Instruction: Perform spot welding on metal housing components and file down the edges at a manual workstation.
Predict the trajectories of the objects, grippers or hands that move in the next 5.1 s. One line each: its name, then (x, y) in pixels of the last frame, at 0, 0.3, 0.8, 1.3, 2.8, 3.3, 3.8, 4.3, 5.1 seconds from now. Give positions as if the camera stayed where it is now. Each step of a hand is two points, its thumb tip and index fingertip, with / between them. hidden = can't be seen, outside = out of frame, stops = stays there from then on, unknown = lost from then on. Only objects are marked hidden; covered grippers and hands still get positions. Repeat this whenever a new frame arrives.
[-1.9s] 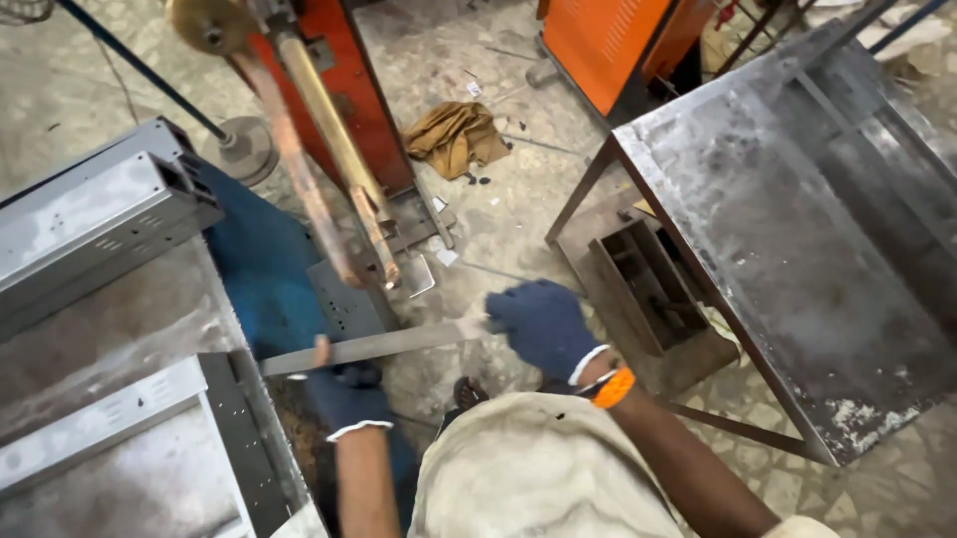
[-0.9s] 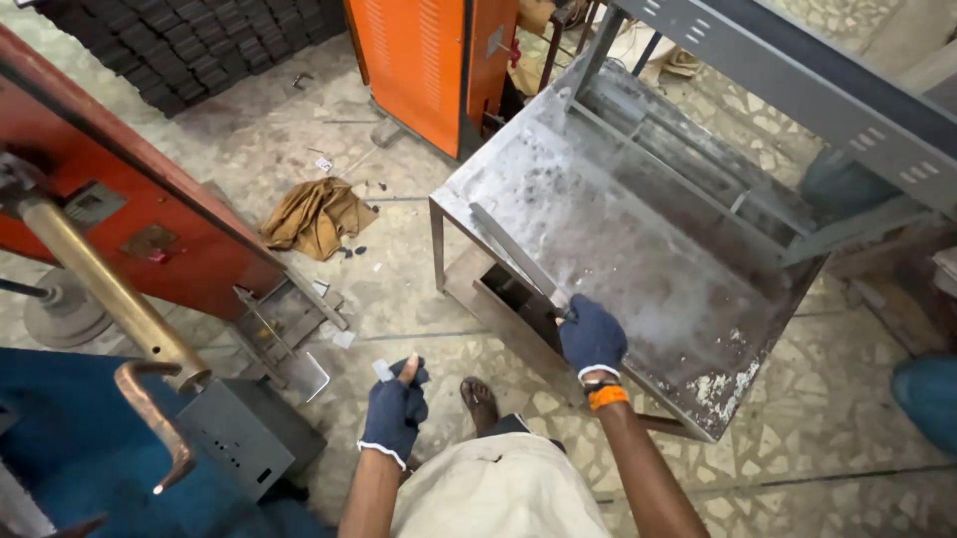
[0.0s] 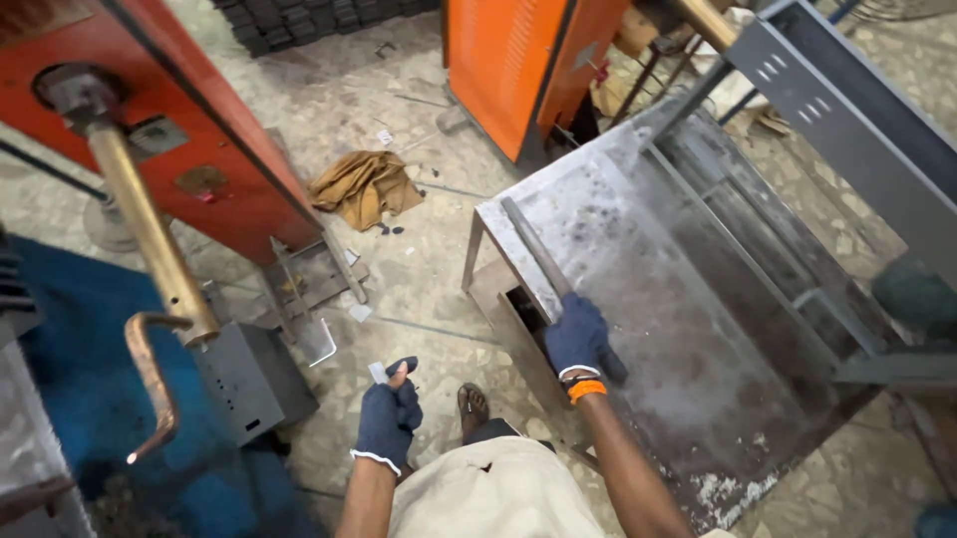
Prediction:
grey metal housing frame: outside outside outside outside (298, 490) (426, 450) (335, 485) (317, 438) (276, 461)
small flat metal strip: (378, 374) (345, 389) (147, 507) outside hidden (358, 472) outside (220, 496) (231, 477)
left hand: (401, 369)/(412, 365) (357, 379)/(376, 387) (149, 495)/(196, 475) outside (389, 453)/(401, 434) (384, 467)/(391, 449) outside/(279, 514) (247, 479)/(250, 461) (252, 477)/(282, 451)
right hand: (560, 320)/(567, 305) (449, 350)/(446, 321) (202, 535)/(190, 508) outside (420, 418)/(393, 398) (393, 465)/(370, 426) outside/(247, 498) (252, 442)/(253, 417) (228, 526)/(227, 412)

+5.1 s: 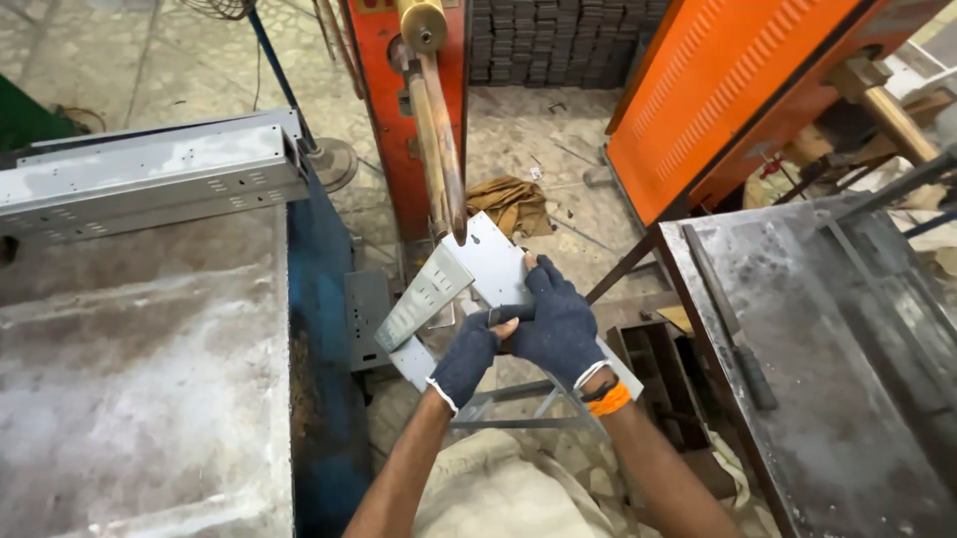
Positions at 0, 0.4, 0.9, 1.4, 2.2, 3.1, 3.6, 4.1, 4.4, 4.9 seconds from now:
small flat metal strip: (492, 317) (398, 301) (421, 268) (435, 263) (433, 271) (431, 269) (428, 265) (442, 239) stops
left hand: (514, 319)/(532, 314) (410, 298)/(433, 297) (427, 268)/(427, 254) (459, 262)/(445, 235) (467, 283)/(445, 228) (470, 287)/(439, 230) (449, 276)/(443, 226) (452, 243)/(419, 203) (453, 244)/(431, 209) (451, 242)/(435, 211)

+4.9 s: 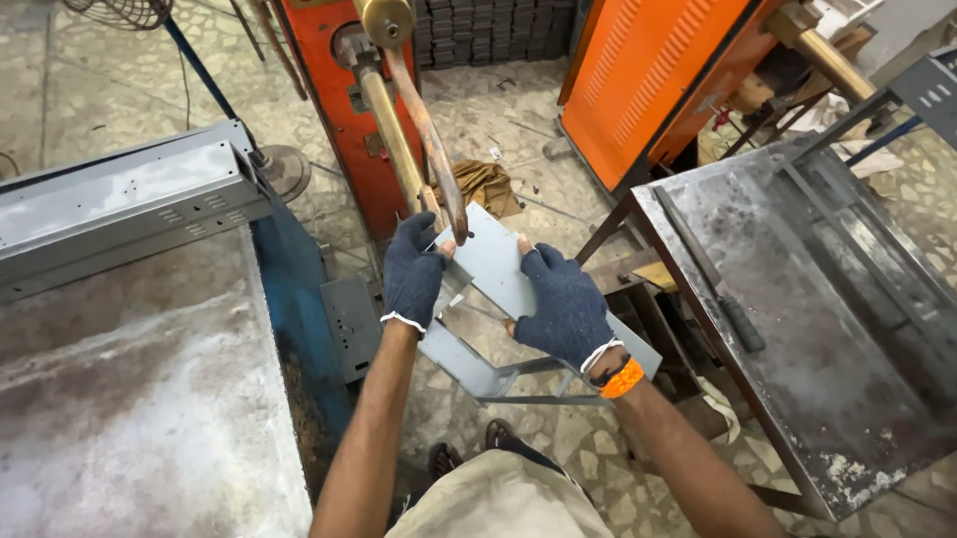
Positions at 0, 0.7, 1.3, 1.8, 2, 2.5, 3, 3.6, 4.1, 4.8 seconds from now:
grey metal housing frame: (519, 309) (545, 302) (554, 300) (551, 294) (549, 292) (543, 296) (551, 296) (555, 300) (557, 302) (551, 315)
small flat metal strip: (440, 239) (453, 261) (446, 262) (457, 268) (458, 268) (455, 270) (462, 274) (464, 278) (465, 275) (467, 271)
left hand: (453, 242)/(430, 212) (455, 252)/(452, 229) (449, 250)/(441, 228) (450, 251)/(435, 223) (449, 253)/(433, 224) (447, 252)/(452, 234) (452, 248)/(458, 239) (452, 254)/(449, 238) (494, 292)/(448, 243) (503, 280)/(450, 243)
right hand: (510, 329)/(526, 237) (519, 310)/(531, 227) (525, 311)/(520, 231) (524, 310)/(516, 230) (519, 314)/(514, 230) (516, 319)/(510, 232) (519, 316)/(520, 236) (522, 320)/(520, 237) (524, 324)/(521, 239) (503, 315)/(524, 217)

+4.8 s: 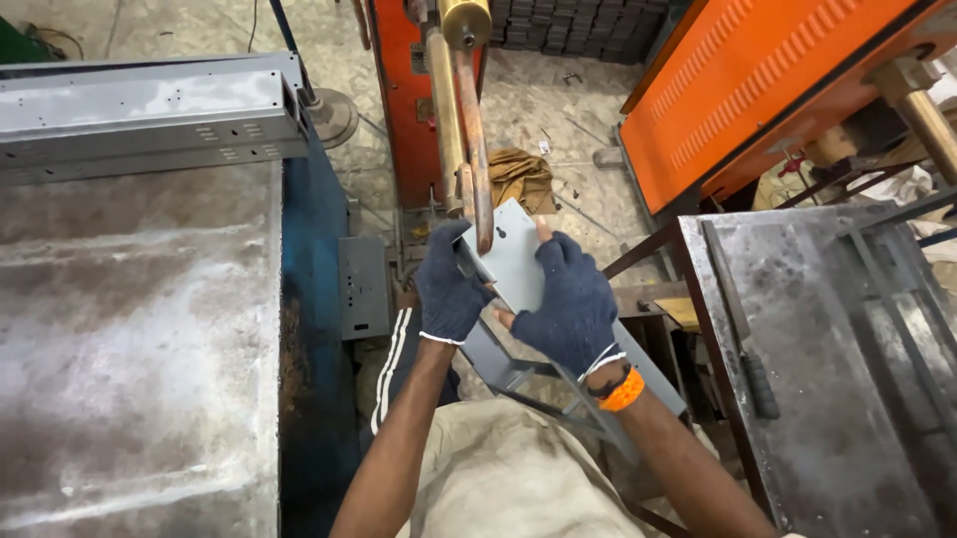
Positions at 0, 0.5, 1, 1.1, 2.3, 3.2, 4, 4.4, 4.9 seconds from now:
grey metal housing frame: (549, 326) (552, 315) (557, 315) (557, 313) (583, 299) (573, 302) (605, 284) stops
small flat metal strip: (476, 260) (476, 256) (479, 257) (477, 255) hidden hidden (498, 273) stops
left hand: (509, 278)/(465, 227) (494, 263)/(466, 222) (495, 254)/(469, 220) (491, 256)/(467, 221) (508, 257)/(470, 227) (496, 256)/(458, 222) (533, 278)/(483, 238) (534, 277)/(485, 244) (533, 277)/(480, 247)
right hand: (500, 314)/(547, 220) (507, 302)/(543, 217) (508, 302)/(544, 212) (512, 299)/(545, 215) (512, 298)/(544, 212) (512, 295)/(544, 206) (556, 295)/(563, 197) (559, 297)/(557, 200) (561, 298)/(554, 208)

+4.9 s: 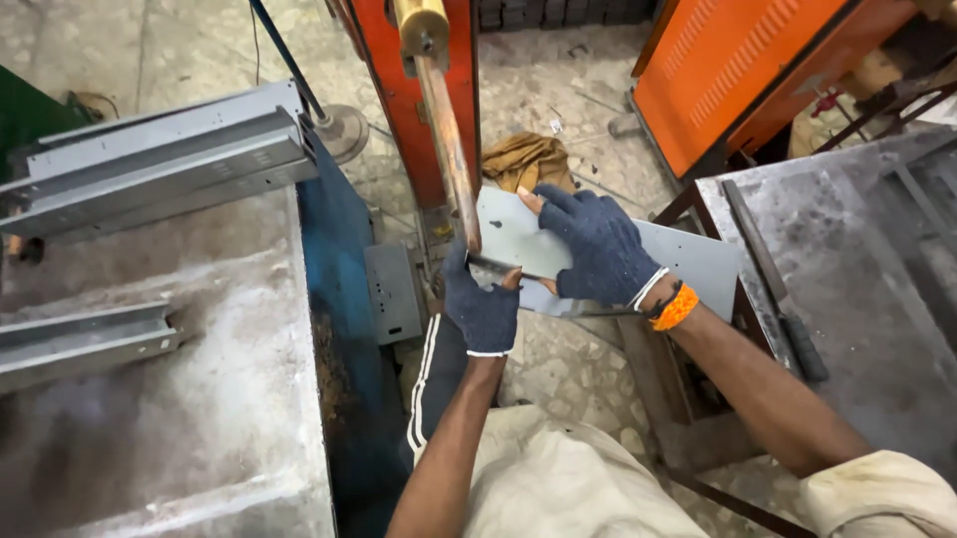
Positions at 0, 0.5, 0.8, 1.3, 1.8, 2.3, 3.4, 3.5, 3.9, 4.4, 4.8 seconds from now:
grey metal housing frame: (598, 260) (596, 260) (594, 262) (596, 265) (589, 283) (594, 276) (564, 318) (558, 328) (516, 343) (579, 412) (621, 459)
small flat metal strip: (490, 269) (489, 270) (488, 273) (490, 267) (487, 260) (486, 261) (480, 263) (482, 265) (467, 274) (475, 334) (502, 337)
left hand: (522, 267)/(465, 243) (523, 266)/(467, 239) (523, 269)/(467, 244) (522, 269)/(466, 238) (516, 264)/(466, 225) (515, 260)/(465, 227) (508, 275)/(471, 226) (512, 279)/(475, 228) (486, 290)/(469, 232) (496, 349)/(484, 295) (502, 373)/(504, 337)
right hand: (549, 284)/(526, 195) (547, 280)/(529, 196) (549, 286)/(523, 196) (548, 285)/(529, 202) (538, 290)/(539, 192) (535, 289)/(532, 194) (522, 304)/(558, 208) (518, 310)/(561, 219) (492, 320)/(553, 242) (517, 383)/(579, 300) (558, 423)/(611, 338)

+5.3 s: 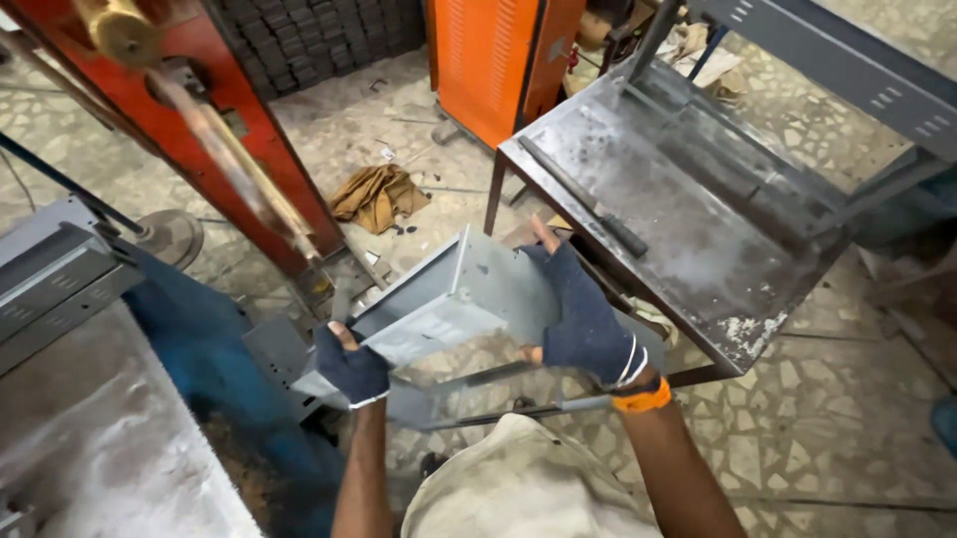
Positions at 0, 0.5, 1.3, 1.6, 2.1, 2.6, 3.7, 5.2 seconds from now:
grey metal housing frame: (471, 336) (467, 331) (418, 348) (440, 352) (439, 376) (426, 377) (421, 382) (337, 432)
small flat metal strip: (339, 303) (379, 258) (492, 289) (426, 301) (455, 290) (455, 304) (235, 385) (255, 350)
left hand: (335, 322)/(348, 332) (367, 279)/(375, 285) (488, 315)/(472, 294) (424, 336)/(410, 317) (447, 329)/(440, 311) (444, 347)/(436, 319) (209, 408)/(234, 410) (236, 375)/(269, 371)
right hand: (526, 353)/(536, 220) (588, 303)/(593, 189) (491, 338)/(491, 330) (497, 353)/(506, 329) (485, 354)/(479, 319) (447, 377)/(442, 359) (452, 379)/(455, 350) (358, 354)/(348, 287)

